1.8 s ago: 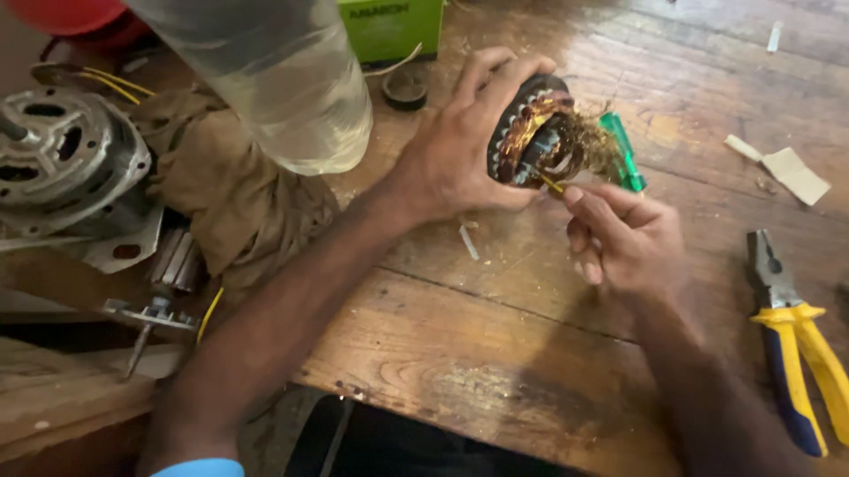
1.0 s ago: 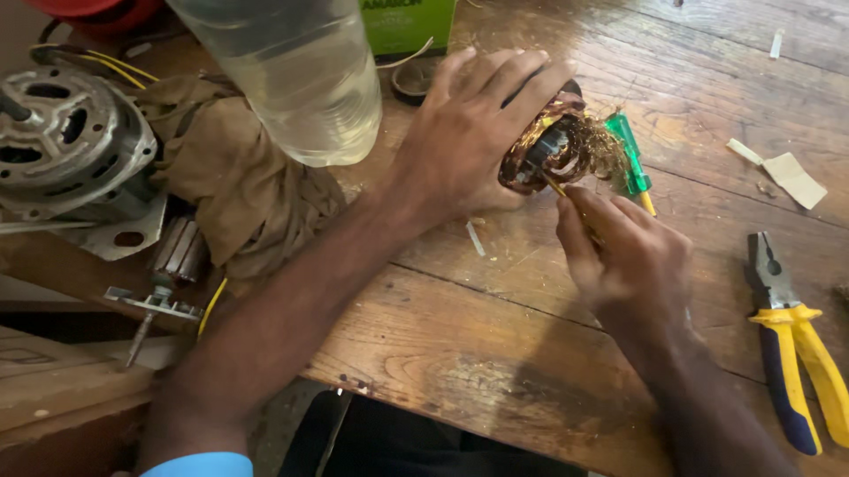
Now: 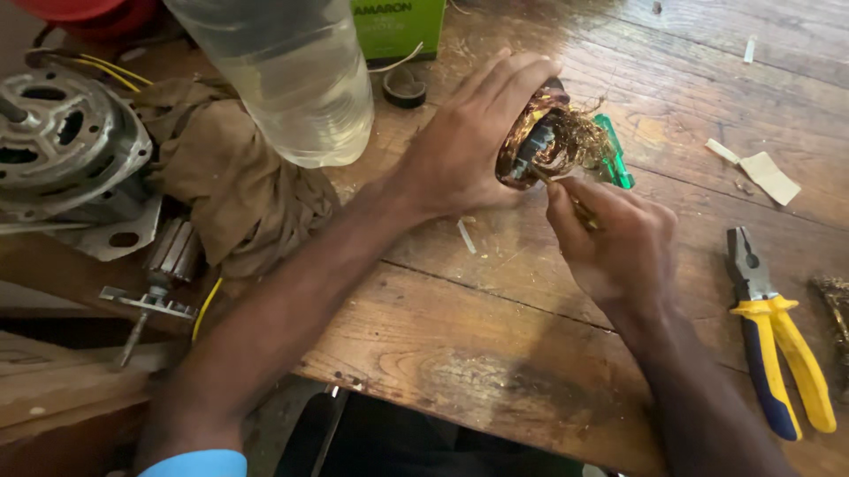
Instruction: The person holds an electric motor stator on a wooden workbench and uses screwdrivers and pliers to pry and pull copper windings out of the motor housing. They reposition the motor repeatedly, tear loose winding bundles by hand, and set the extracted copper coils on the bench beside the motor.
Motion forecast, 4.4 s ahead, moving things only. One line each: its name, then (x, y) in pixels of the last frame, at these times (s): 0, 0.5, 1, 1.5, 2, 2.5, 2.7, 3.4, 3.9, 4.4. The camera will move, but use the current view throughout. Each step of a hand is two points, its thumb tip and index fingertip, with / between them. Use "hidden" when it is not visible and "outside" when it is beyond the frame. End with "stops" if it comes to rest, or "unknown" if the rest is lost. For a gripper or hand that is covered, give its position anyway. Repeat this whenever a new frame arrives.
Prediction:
motor stator with copper windings: (536, 134) (534, 130) (532, 132) (533, 133) (537, 132) (536, 132) (535, 131) (525, 144) (528, 148) (547, 162)
small yellow screwdriver: (574, 203) (574, 196) (565, 198) (570, 201) (577, 201) (570, 192) (576, 188) (808, 154) (679, 176) (689, 185)
left hand: (539, 191)/(552, 62) (528, 186)/(553, 58) (525, 188)/(555, 60) (532, 189)/(554, 63) (534, 186)/(555, 59) (531, 188)/(555, 59) (530, 188)/(551, 63) (527, 207)/(553, 74) (523, 215)/(555, 83) (564, 231)/(602, 122)
right hand: (553, 187)/(553, 182) (560, 182)/(550, 205) (564, 185)/(548, 197) (556, 185)/(557, 183) (552, 180)/(556, 175) (559, 181)/(549, 195) (559, 172)/(555, 176) (835, 134)/(790, 124) (705, 157)/(714, 138) (740, 327)/(797, 349)

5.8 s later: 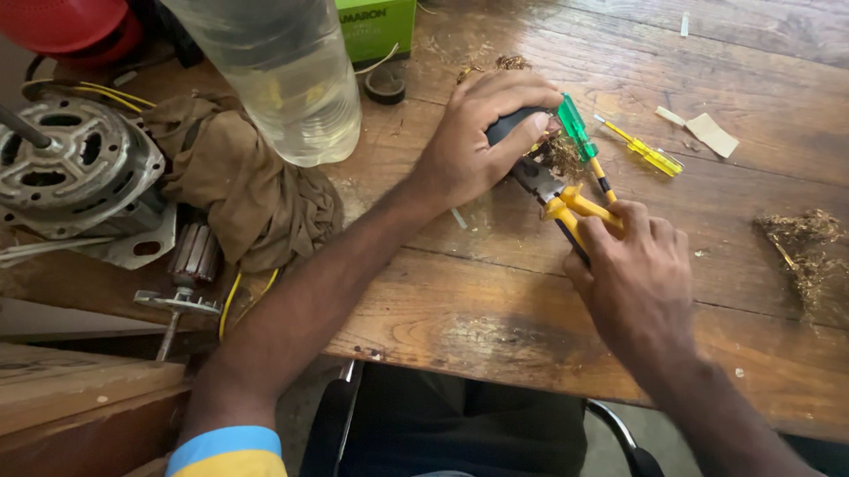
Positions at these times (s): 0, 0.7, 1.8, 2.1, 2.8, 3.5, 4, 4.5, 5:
yellow and blue pliers: (566, 204) (567, 209) (604, 297) (567, 246) (548, 206) (647, 287) (725, 245) stops
white insulation strip: hidden hidden hidden hidden hidden (571, 207) (559, 265) stops
left hand: (539, 126)/(552, 101) (543, 122)/(550, 100) (549, 129)/(555, 102) (548, 129)/(554, 104) (549, 127)/(557, 102) (547, 125)/(555, 97) (537, 135)/(502, 80) (514, 155)/(495, 111) (512, 153)/(484, 110)
right hand: (570, 262)/(587, 230) (583, 224)/(555, 232) (585, 358)/(575, 347) (571, 310)/(578, 260) (548, 245)/(563, 218) (647, 338)/(642, 317) (706, 261)/(744, 243) (528, 172)/(564, 111) (539, 188)/(562, 129)

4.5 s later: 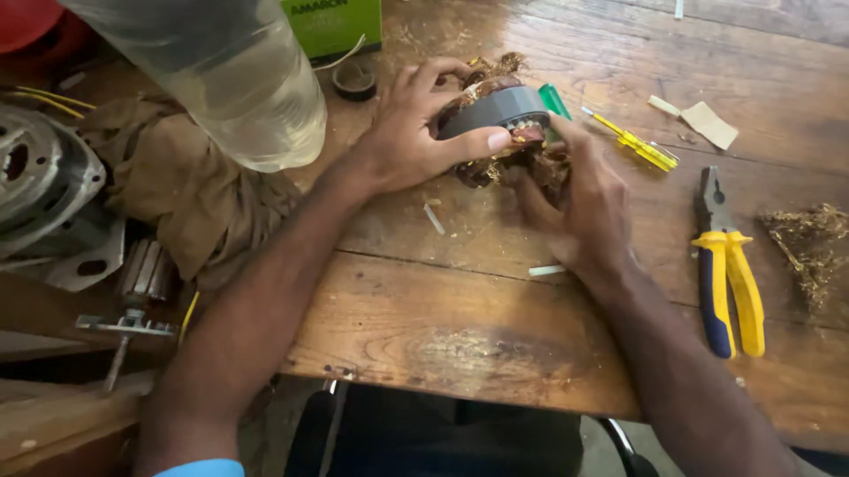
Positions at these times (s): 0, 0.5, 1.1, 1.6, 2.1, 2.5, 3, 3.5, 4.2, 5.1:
small yellow screwdriver: (633, 142) (633, 142) (633, 142) (633, 142) (631, 141) (684, 106) (546, 206) (540, 203) (544, 198) (559, 195)
left hand: (495, 153)/(476, 105) (493, 151)/(465, 104) (499, 155)/(473, 108) (489, 146)/(467, 120) (495, 149)/(481, 114) (495, 150)/(480, 114) (499, 152)/(484, 112) (499, 152)/(482, 115) (499, 151)/(481, 119) (494, 147)/(486, 110)
right hand: (511, 170)/(547, 104) (523, 188)/(546, 124) (521, 180)/(548, 155) (535, 176)/(558, 160) (630, 155)/(633, 139) (679, 128)/(684, 105) (540, 215)/(538, 186) (529, 220)/(533, 188) (528, 207)/(542, 183) (540, 196)/(542, 171)

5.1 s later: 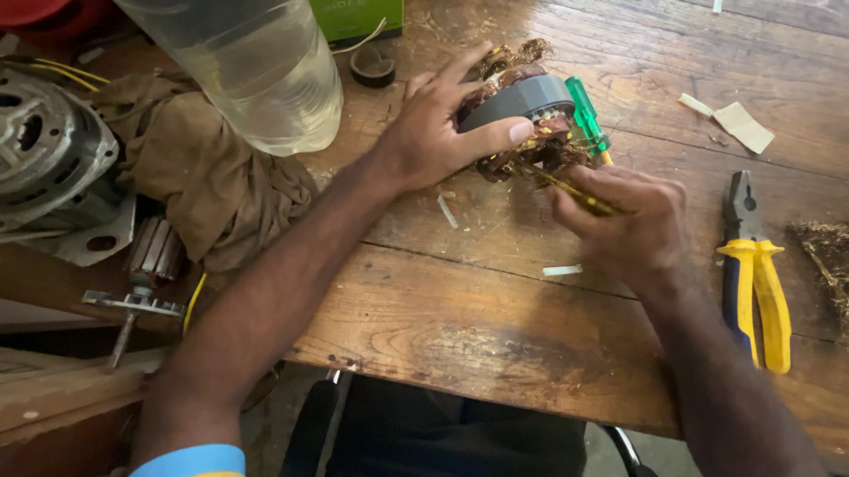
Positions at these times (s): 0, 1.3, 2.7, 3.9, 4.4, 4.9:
small yellow screwdriver: (578, 193) (564, 181) (563, 178) (566, 193) (608, 192) (662, 160)
left hand: (514, 140)/(507, 103) (508, 133)/(497, 92) (505, 124)/(483, 45) (519, 148)/(513, 103) (515, 143)/(504, 87) (504, 151)/(503, 120)
right hand: (558, 193)/(562, 168) (551, 181)/(545, 194) (546, 175)/(543, 185) (538, 178)/(526, 198) (602, 180)/(603, 175) (645, 150)/(663, 139)

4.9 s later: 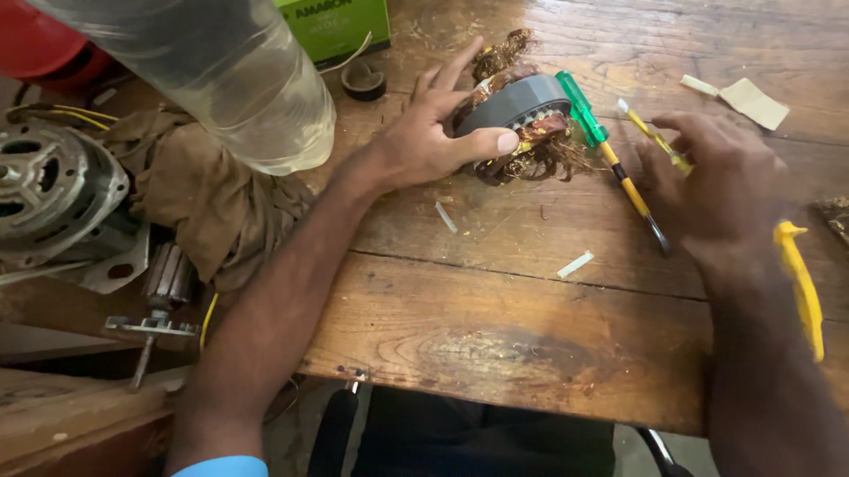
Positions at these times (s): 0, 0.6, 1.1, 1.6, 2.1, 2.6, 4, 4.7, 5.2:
motor stator with copper windings: (512, 114) (519, 114) (530, 117) (539, 126) (528, 128) (534, 136) (520, 142) stops
small yellow screwdriver: (666, 146) (637, 134) stops
left hand: (500, 151)/(500, 119) (523, 154)/(508, 116) (542, 157)/(524, 121) (548, 164)/(535, 123) (533, 170)/(515, 130) (545, 174)/(534, 131) (524, 194)/(523, 139) (521, 188)/(503, 152) (506, 137)/(476, 149)
right hand: (648, 137)/(666, 124) (523, 178)/(533, 169) (537, 158)/(535, 173) (548, 155)/(542, 193) (532, 167)/(542, 179) (548, 170)/(537, 184) (524, 207)/(544, 199) (526, 200)/(543, 195) (529, 198)/(537, 187)

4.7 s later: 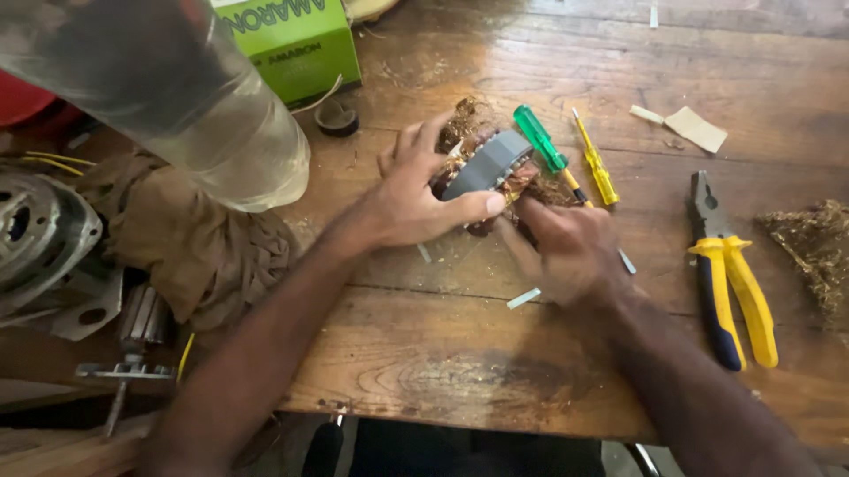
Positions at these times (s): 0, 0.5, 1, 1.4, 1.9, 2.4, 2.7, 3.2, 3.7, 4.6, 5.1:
motor stator with copper windings: (486, 170) (486, 167) (484, 169) (491, 174) (483, 180) (488, 168) (480, 171) (461, 184) (461, 184) (467, 183) (467, 175)
left hand: (492, 215)/(474, 179) (474, 167)/(448, 178) (482, 170)/(455, 148) (499, 208)/(481, 167) (488, 211)/(472, 181) (485, 199)/(484, 153) (485, 194)/(480, 165) (460, 203)/(461, 141) (464, 202)/(470, 141) (479, 194)/(451, 113) (477, 178)/(457, 121)
right hand: (498, 225)/(513, 220) (500, 223)/(507, 212) (503, 218)/(517, 199) (503, 218)/(505, 226) (498, 230)/(480, 233) (497, 235)/(494, 246) (487, 257)/(472, 236) (475, 288)/(469, 227) (482, 260)/(482, 219) (477, 253)/(472, 231) (466, 240)/(462, 222)

